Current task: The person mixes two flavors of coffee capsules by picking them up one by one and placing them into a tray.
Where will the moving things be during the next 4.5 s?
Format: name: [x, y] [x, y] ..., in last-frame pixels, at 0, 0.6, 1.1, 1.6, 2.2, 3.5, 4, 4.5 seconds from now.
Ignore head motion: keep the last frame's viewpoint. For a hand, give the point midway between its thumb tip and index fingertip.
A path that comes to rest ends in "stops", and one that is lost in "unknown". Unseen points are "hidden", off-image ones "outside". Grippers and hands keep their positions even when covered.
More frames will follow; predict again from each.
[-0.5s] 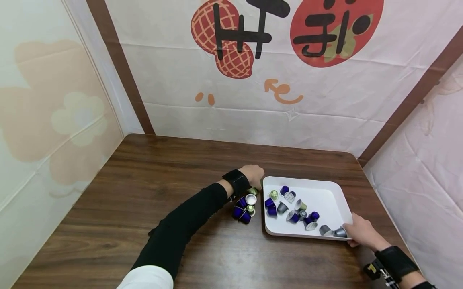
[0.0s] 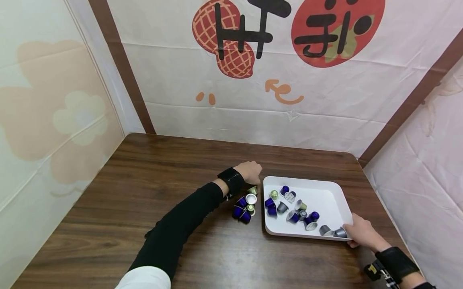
light green coffee capsule: hidden hidden [262, 169] [282, 178] [299, 186] [314, 190] stops
left hand: [249, 178] [243, 173] [255, 173] [277, 182] [294, 188] [279, 180] [250, 184] [248, 190]

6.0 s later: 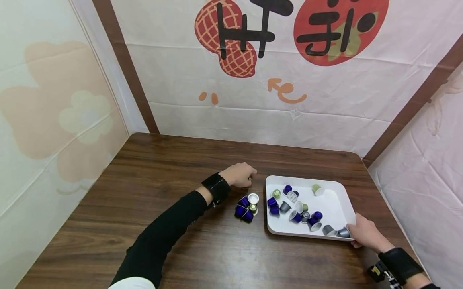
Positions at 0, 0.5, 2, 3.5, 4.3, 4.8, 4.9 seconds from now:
light green coffee capsule: [251, 176] [265, 179] [316, 201] [318, 210] stops
silver coffee capsule: [253, 198] [253, 198] [253, 198] [253, 198] [252, 195] [250, 191] [250, 189]
left hand: [244, 179] [260, 181] [307, 204] [249, 196] [245, 194] [243, 190] [244, 189]

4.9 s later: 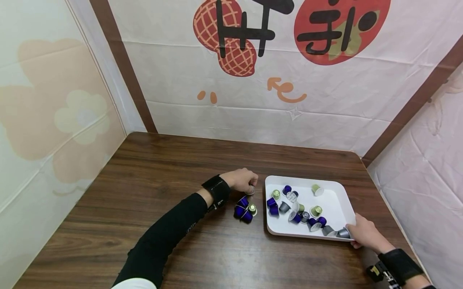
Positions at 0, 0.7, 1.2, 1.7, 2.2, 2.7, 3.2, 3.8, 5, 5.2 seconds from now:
silver coffee capsule: [250, 189] [277, 186] [289, 191] [304, 196] [309, 208] [314, 213] stops
dark blue coffee capsule: [244, 202] [244, 202] [244, 202] [244, 202] [244, 202] [244, 202] [244, 202] [244, 196] [251, 186] [259, 185]
left hand: [243, 189] [269, 187] [283, 192] [297, 196] [304, 198] [277, 188] [242, 194] [237, 198] [246, 189] [255, 189]

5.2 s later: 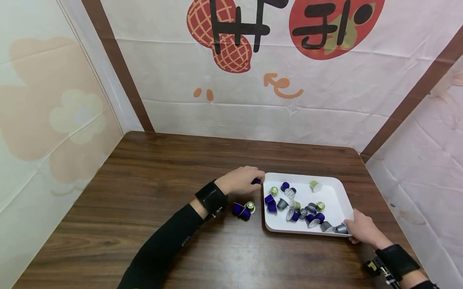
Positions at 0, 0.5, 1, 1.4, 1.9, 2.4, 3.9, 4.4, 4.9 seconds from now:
dark blue coffee capsule: [256, 181] [278, 182] [301, 189] [308, 193] [308, 201] [320, 197] stops
dark blue coffee capsule: [237, 209] [237, 209] [237, 209] [237, 209] [237, 209] [237, 209] [238, 208] [238, 197] [265, 201]
left hand: [252, 185] [271, 185] [292, 192] [299, 196] [307, 192] [273, 184] [231, 213] [234, 197] [260, 205]

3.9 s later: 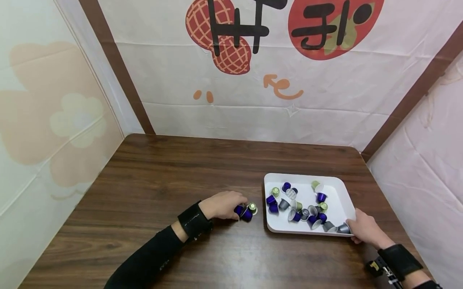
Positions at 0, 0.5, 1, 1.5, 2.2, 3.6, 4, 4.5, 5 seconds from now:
dark blue coffee capsule: [239, 210] [239, 198] [267, 203] [276, 216] [273, 223] stops
dark blue coffee capsule: [247, 215] [247, 215] hidden hidden hidden [243, 216] [242, 211] [269, 211] [287, 220]
left hand: [232, 214] [236, 199] [262, 207] [271, 219] [264, 210] [234, 219] [235, 214] [263, 212] [280, 222]

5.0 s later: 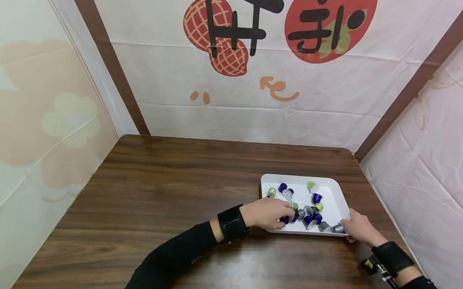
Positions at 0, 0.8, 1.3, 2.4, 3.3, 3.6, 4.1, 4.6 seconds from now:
light green coffee capsule: [250, 210] [250, 210] [252, 209] [262, 194] [297, 195] [300, 195] [307, 201] [307, 201]
left hand: [277, 223] [248, 208] [245, 212] [254, 197] [287, 197] [292, 196] [282, 193] [240, 183]

